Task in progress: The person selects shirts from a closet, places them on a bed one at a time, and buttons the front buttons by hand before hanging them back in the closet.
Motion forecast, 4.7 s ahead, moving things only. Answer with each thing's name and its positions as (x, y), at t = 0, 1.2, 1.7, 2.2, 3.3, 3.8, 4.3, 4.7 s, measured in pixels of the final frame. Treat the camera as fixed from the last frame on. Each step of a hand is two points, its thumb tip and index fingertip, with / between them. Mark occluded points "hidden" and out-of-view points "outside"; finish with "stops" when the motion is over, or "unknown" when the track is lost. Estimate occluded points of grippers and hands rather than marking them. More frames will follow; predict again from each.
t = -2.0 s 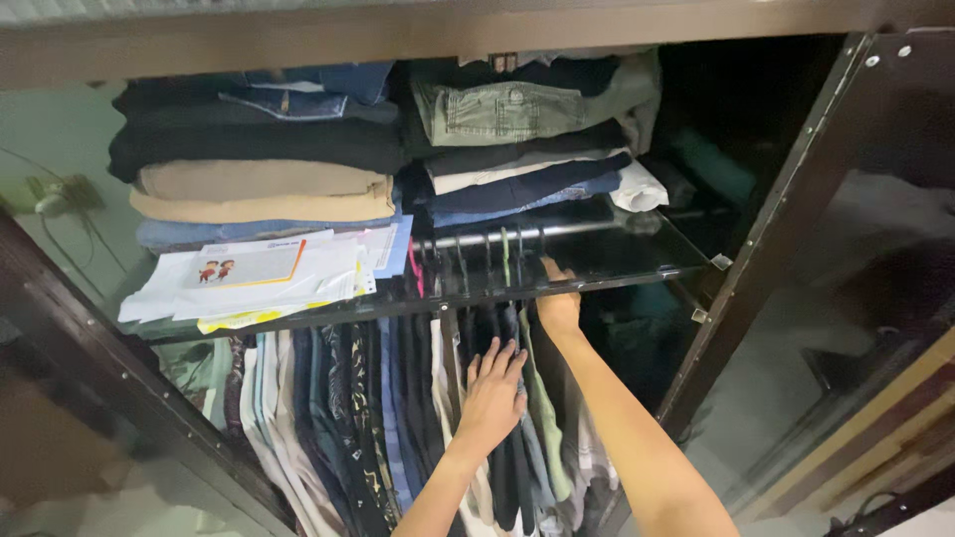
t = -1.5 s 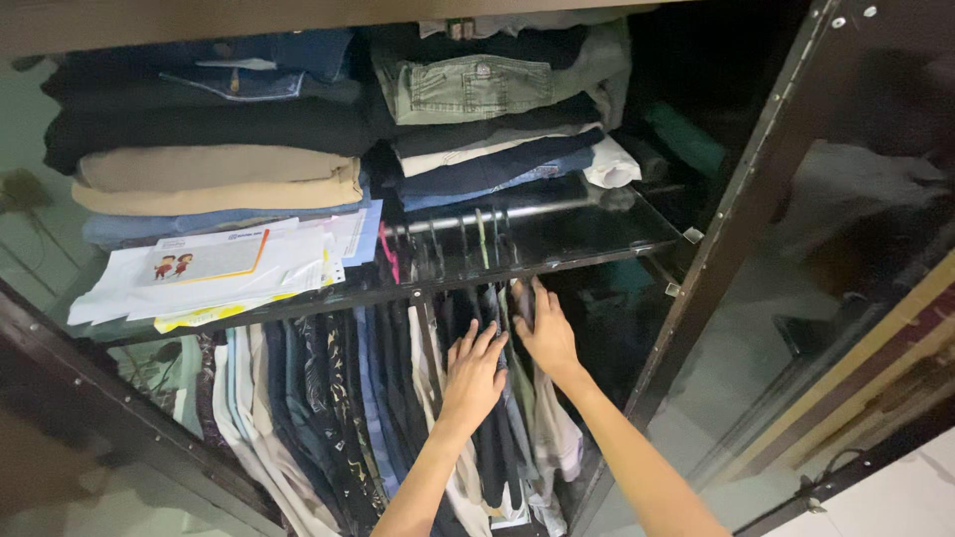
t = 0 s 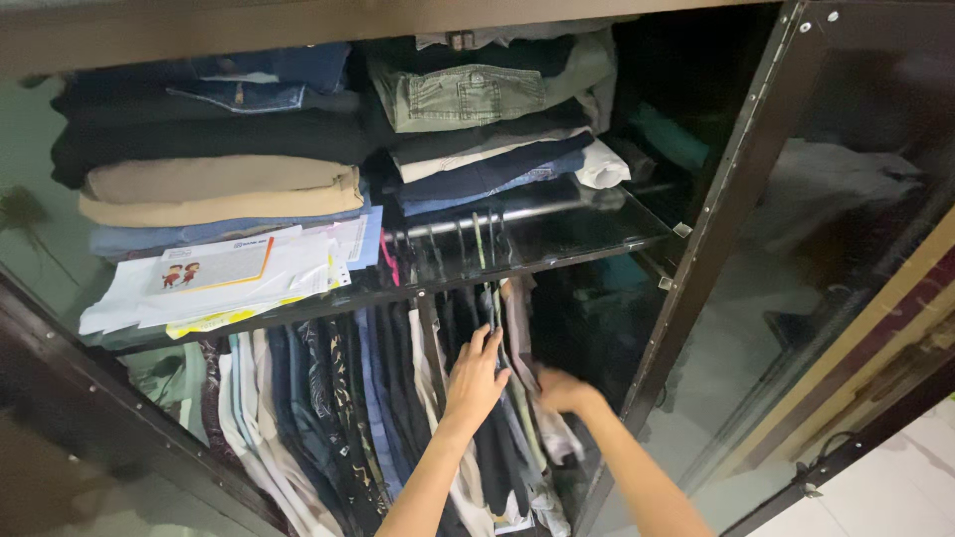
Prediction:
left hand: (507, 373)/(497, 329) (490, 402)/(489, 399) (484, 499)/(508, 466) (488, 492)/(502, 442) outside unknown
right hand: (539, 396)/(538, 375) (530, 392)/(518, 375) (548, 468)/(532, 435) (624, 476)/(618, 424) unknown

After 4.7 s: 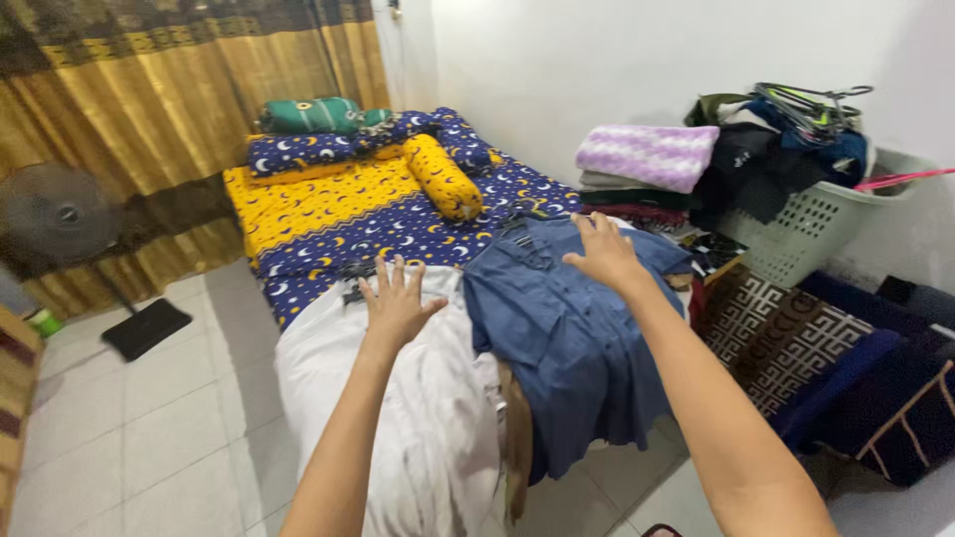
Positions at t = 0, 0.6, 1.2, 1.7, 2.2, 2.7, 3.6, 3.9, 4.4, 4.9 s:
blue short-sleeved shirt on a hanger: (575, 336) (575, 336) (575, 336) (560, 306) (556, 308) (558, 308) (565, 326) stops
left hand: (446, 302)/(420, 262) (556, 299)/(537, 268) (571, 305)/(557, 276) (574, 282)/(563, 272) (560, 278)/(556, 279) (545, 292)/(543, 283) (578, 307)/(574, 306) (578, 309)/(575, 305) (579, 333)/(576, 327) (597, 350)/(590, 342)
right hand: (566, 262)/(577, 217) (579, 279)/(583, 269) (574, 292)/(575, 289) (554, 290)/(556, 296) (551, 290)/(554, 293) (567, 292)/(576, 294) (570, 316)/(571, 321) (577, 313)/(578, 316) (593, 339)/(605, 337) (598, 352)/(598, 354)

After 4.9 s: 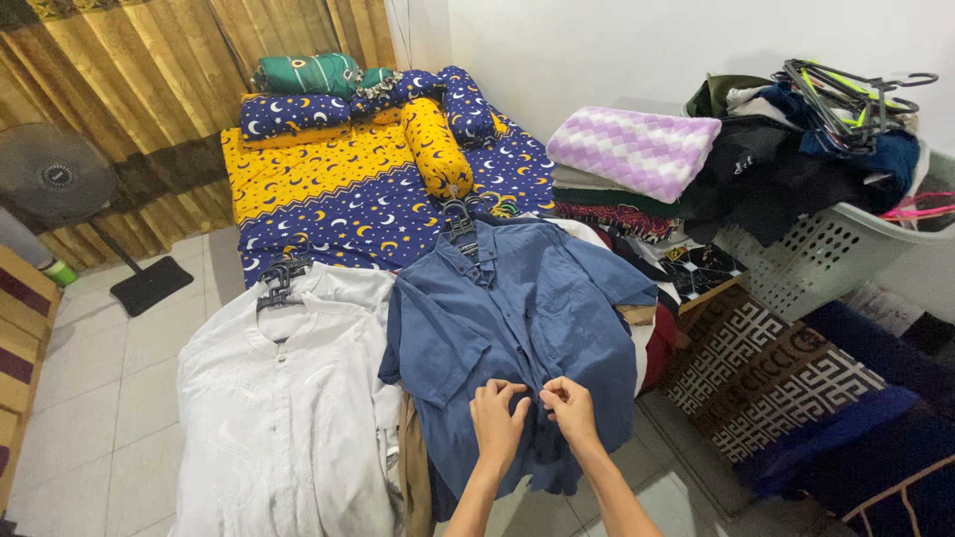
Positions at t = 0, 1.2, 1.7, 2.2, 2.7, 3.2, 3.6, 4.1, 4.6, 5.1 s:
left hand: (527, 400)/(522, 388) (493, 336)/(495, 342) (489, 331)/(490, 336) (522, 364)/(516, 361) (525, 367)/(516, 360) (524, 369)/(525, 362) (466, 338)/(460, 336) (499, 347)/(490, 323) (513, 353)/(512, 347) (521, 354)/(518, 351)
right hand: (543, 392)/(543, 394) (558, 325)/(556, 329) (517, 368)/(528, 361) (527, 370)/(539, 361) (536, 362)/(536, 366) (544, 349)/(545, 357) (543, 309)/(542, 309) (515, 344)/(515, 349) (523, 349)/(527, 357) (528, 350)/(533, 356)

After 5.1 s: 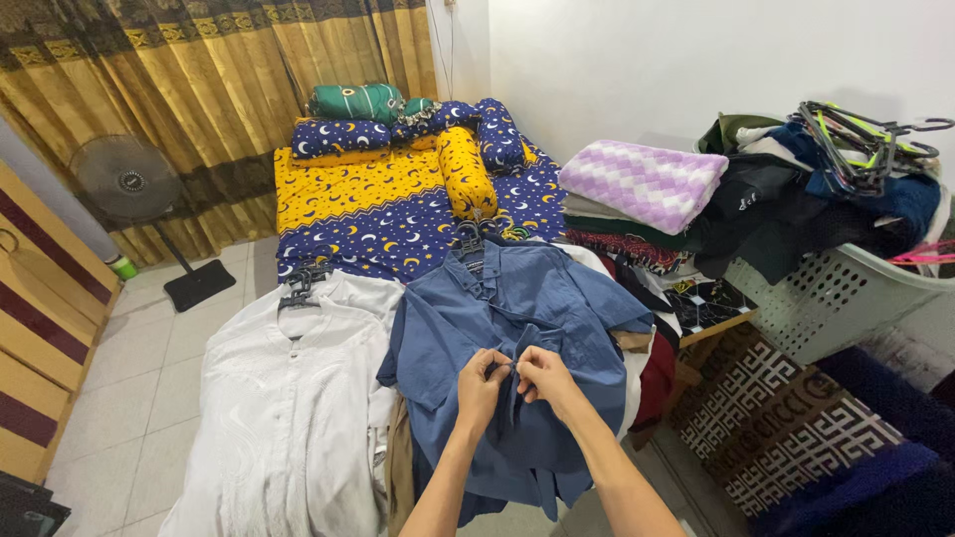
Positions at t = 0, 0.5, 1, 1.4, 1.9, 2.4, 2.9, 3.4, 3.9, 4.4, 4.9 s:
blue short-sleeved shirt on a hanger: (513, 370) (516, 362) (519, 355) (506, 337) (487, 314) (493, 303) stops
left hand: (508, 367)/(506, 364) (521, 367)/(523, 364) (481, 321)/(480, 316) (459, 283)/(460, 274) (458, 274)/(463, 258) (463, 257)/(460, 260) (461, 254)/(460, 259) (461, 244)/(458, 248) (457, 246)/(457, 246) stops
right hand: (518, 365)/(522, 371) (531, 371)/(536, 376) (555, 306)/(558, 306) (508, 264)/(503, 262) (483, 257)/(468, 248) (474, 242)/(475, 236) (470, 240)/(468, 233) (466, 240)/(466, 235) (467, 241)/(466, 238) (465, 239)/(467, 239) (470, 227)/(469, 228)

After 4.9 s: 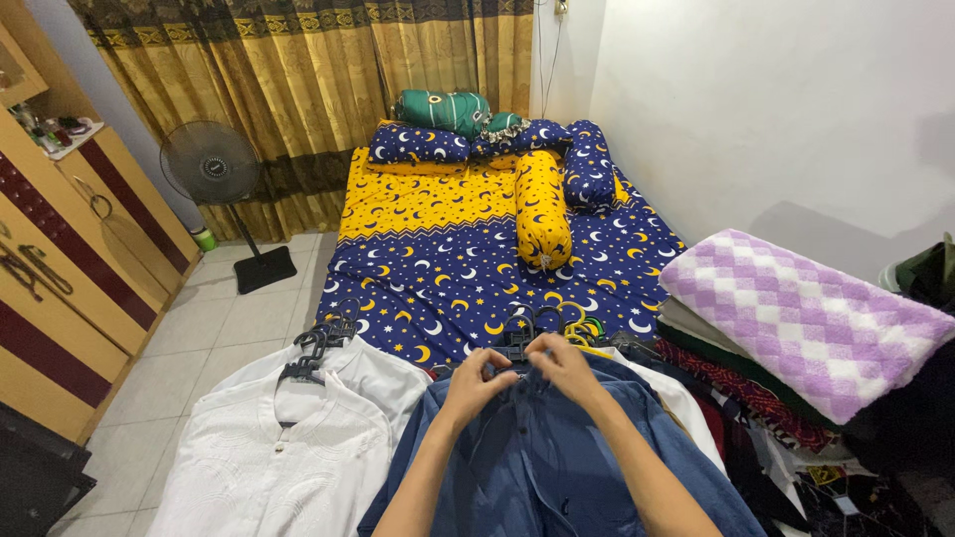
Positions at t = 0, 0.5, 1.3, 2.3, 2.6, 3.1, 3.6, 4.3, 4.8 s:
blue short-sleeved shirt on a hanger: (540, 471) (537, 474) (533, 496) outside outside outside outside outside outside
left hand: (516, 385)/(505, 372) (462, 387)/(453, 373) (451, 395)/(451, 394) outside outside outside outside outside outside
right hand: (532, 358)/(531, 356) (550, 370)/(564, 363) (557, 364)/(563, 356) (430, 458)/(442, 452) outside outside outside outside outside

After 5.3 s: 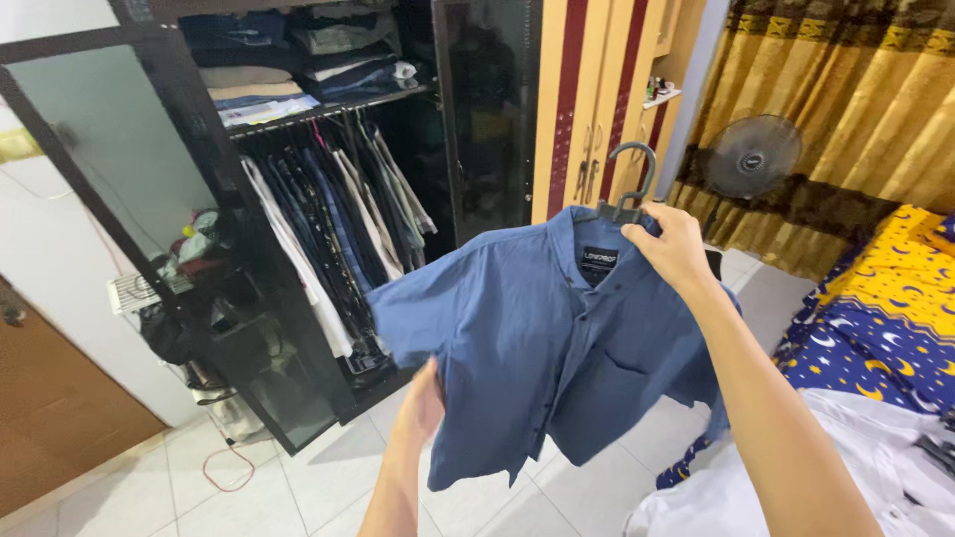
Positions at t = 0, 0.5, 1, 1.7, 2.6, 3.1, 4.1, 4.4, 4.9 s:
blue short-sleeved shirt on a hanger: (555, 358) (554, 350) (576, 343) (579, 349) (584, 332) (546, 300) (502, 234) (482, 219) (466, 223)
left hand: (421, 349)/(453, 347) (410, 330)/(414, 338) (576, 415)/(592, 429) (495, 386)/(470, 370) (496, 338)/(497, 320) (447, 375)/(432, 340) (366, 208)/(349, 181) (367, 189)/(351, 166) (352, 177)/(340, 155)
right hand: (626, 226)/(637, 218) (630, 225)/(634, 222) (607, 220)/(621, 201) (631, 226)/(661, 207) (592, 224)/(640, 198) (540, 205)/(572, 179) (500, 185)/(498, 166) (483, 178)/(478, 160) (465, 185)/(458, 173)

